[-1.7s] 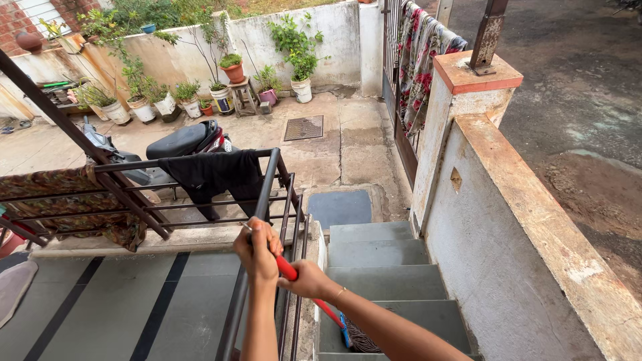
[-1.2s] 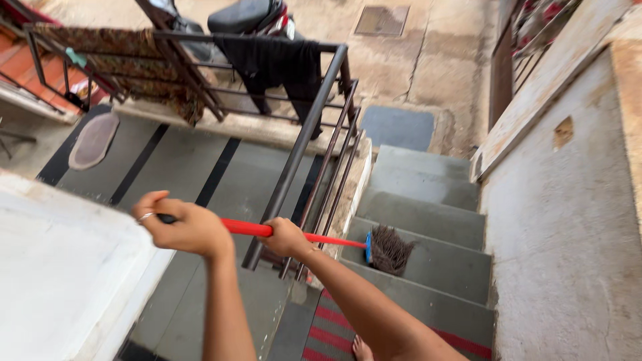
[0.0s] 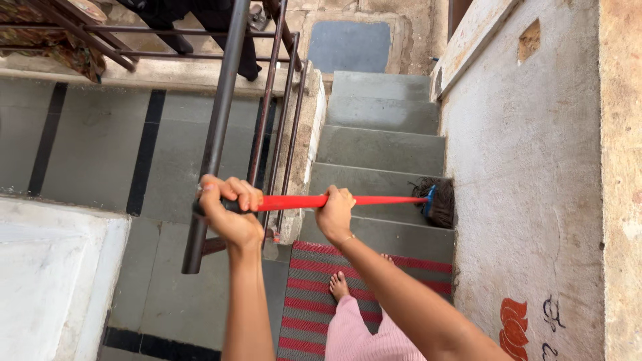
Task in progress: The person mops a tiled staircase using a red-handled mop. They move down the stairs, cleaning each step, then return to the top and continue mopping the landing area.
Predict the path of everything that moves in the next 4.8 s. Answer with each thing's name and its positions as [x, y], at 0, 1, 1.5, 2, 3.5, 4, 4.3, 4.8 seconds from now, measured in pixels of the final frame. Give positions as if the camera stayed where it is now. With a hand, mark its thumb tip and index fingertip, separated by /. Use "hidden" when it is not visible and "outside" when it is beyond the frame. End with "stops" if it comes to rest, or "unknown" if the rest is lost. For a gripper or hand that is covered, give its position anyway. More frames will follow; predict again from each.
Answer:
red-handled string mop: [361, 201] [286, 254] [304, 312] outside outside outside outside outside
left hand: [211, 187]/[227, 201] outside/[34, 314] outside unknown
right hand: [322, 202]/[326, 200] [234, 242]/[242, 241] [252, 289]/[267, 287] outside outside outside outside outside

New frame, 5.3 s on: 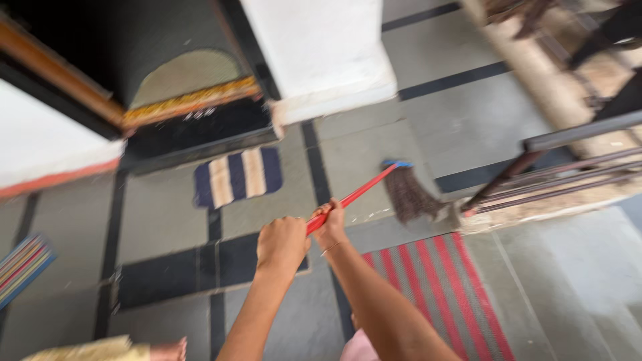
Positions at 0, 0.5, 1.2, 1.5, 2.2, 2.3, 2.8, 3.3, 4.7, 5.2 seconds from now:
red-handled string mop: [351, 198] [373, 194] [424, 141] [457, 129] [481, 112] [466, 111] [431, 102] [453, 117] [438, 72] [449, 74]
left hand: [308, 238]/[299, 233] [307, 230]/[299, 223] [363, 139]/[360, 130] [402, 125]/[396, 120] [411, 120]/[413, 121] [389, 109]/[397, 107] [387, 74]/[382, 74] [404, 102]/[400, 107] [432, 94]/[428, 96] [439, 103]/[434, 104]
right hand: [334, 197]/[333, 207] [349, 198]/[346, 205] [401, 145]/[395, 148] [431, 136]/[426, 140] [445, 119]/[465, 115] [425, 114]/[424, 117] [402, 107]/[401, 108] [422, 124]/[424, 128] [419, 98]/[421, 98] [433, 93]/[436, 96]

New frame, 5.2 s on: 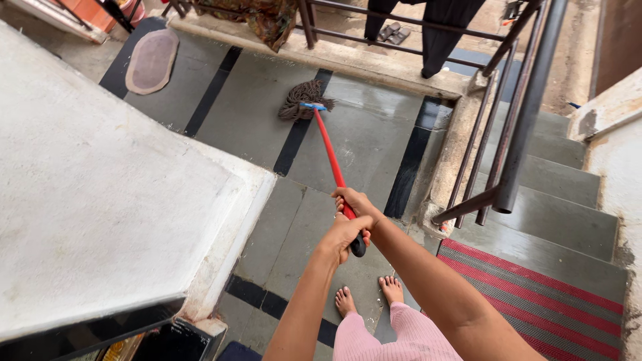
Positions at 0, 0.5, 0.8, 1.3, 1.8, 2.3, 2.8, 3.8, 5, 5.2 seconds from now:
red-handled string mop: [335, 168] [385, 193] [375, 180] [370, 173] [301, 182] [365, 196] [363, 198] [250, 184] outside outside
left hand: [369, 222]/[362, 225] [356, 256]/[347, 250] [290, 210]/[321, 202] [257, 161]/[286, 188] [360, 43]/[334, 100] [500, 228]/[471, 223] [480, 288]/[438, 248] [182, 259]/[207, 274] outside outside
right hand: [334, 194]/[340, 195] [354, 216]/[352, 222] [349, 205]/[360, 176] [322, 178]/[325, 178] [299, 121]/[314, 123] [389, 188]/[371, 182] [363, 190]/[376, 199] [232, 200]/[246, 202] [248, 25]/[253, 20] [259, 18]/[261, 11]

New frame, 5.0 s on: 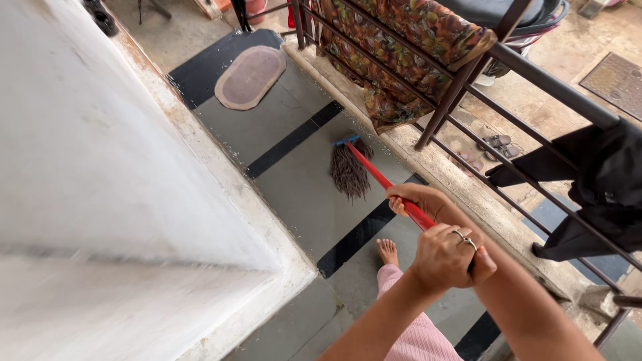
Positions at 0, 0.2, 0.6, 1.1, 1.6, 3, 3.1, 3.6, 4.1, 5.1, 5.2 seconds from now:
red-handled string mop: [385, 183] [390, 153] [374, 98] [322, 56] [270, 11] outside outside outside outside outside outside
left hand: [480, 248]/[468, 252] [509, 211]/[496, 216] [465, 107]/[462, 109] [376, 40]/[376, 47] outside outside outside outside outside outside outside
right hand: [383, 197]/[394, 199] [397, 181]/[405, 179] [376, 132]/[382, 127] [329, 96]/[332, 91] [281, 42]/[280, 48] outside outside outside outside outside/[180, 1] outside

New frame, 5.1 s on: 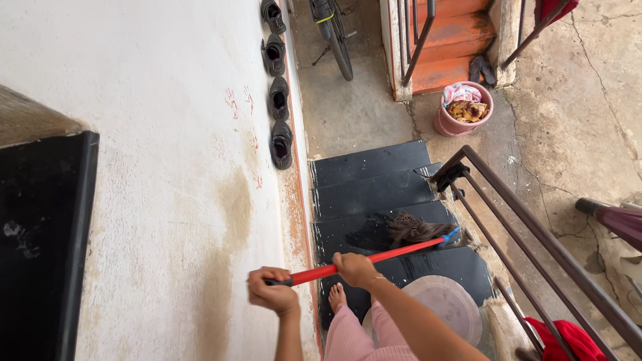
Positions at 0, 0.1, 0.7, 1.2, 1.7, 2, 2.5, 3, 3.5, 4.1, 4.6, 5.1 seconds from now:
red-handled string mop: [369, 260] [382, 254] [346, 237] [269, 249] [222, 253] [193, 243] [193, 224] [317, 236] [355, 228] [335, 211] [321, 220] [299, 211]
left hand: [255, 274]/[270, 278] [278, 270]/[296, 270] [218, 241]/[243, 250] [92, 283]/[148, 288] outside/[30, 233] [87, 215]/[100, 238] [15, 169]/[44, 185] [177, 217]/[192, 225] [234, 229]/[245, 260] [264, 218]/[276, 260] [311, 252]/[295, 253] [254, 252]/[247, 249]
right hand: [337, 264]/[342, 264] [354, 260]/[356, 257] [315, 248]/[314, 248] [239, 263]/[240, 265] [216, 258]/[217, 261] [198, 248]/[197, 252] [190, 226]/[191, 231] [287, 241]/[287, 245] [321, 238]/[320, 242] [303, 227]/[301, 226] [298, 241]/[310, 223] [271, 225]/[270, 227]

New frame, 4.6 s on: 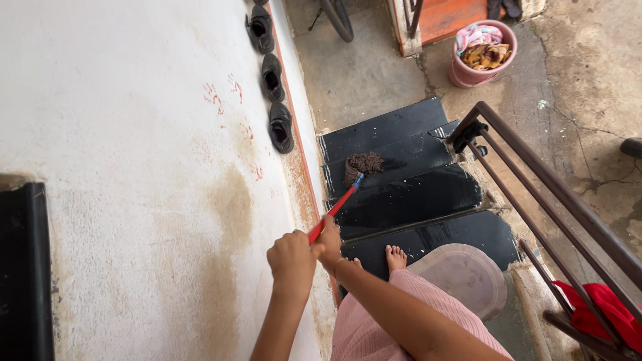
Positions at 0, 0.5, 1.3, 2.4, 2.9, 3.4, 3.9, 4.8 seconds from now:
red-handled string mop: [331, 213] [310, 203] [368, 202] [329, 167] [320, 168] [336, 134] [389, 114] [452, 145]
left hand: [319, 249]/[302, 251] [261, 250]/[255, 247] [341, 271]/[344, 273] [334, 225]/[339, 226] [316, 238]/[303, 222] [315, 185]/[312, 171] [359, 163]/[359, 146] [409, 220]/[406, 200]
right hand: [311, 233]/[322, 215] [285, 216]/[284, 218] [346, 232]/[359, 236] [326, 194]/[332, 194] [308, 186]/[311, 192] [324, 153]/[323, 159] [376, 131]/[374, 138] [427, 166]/[431, 169]

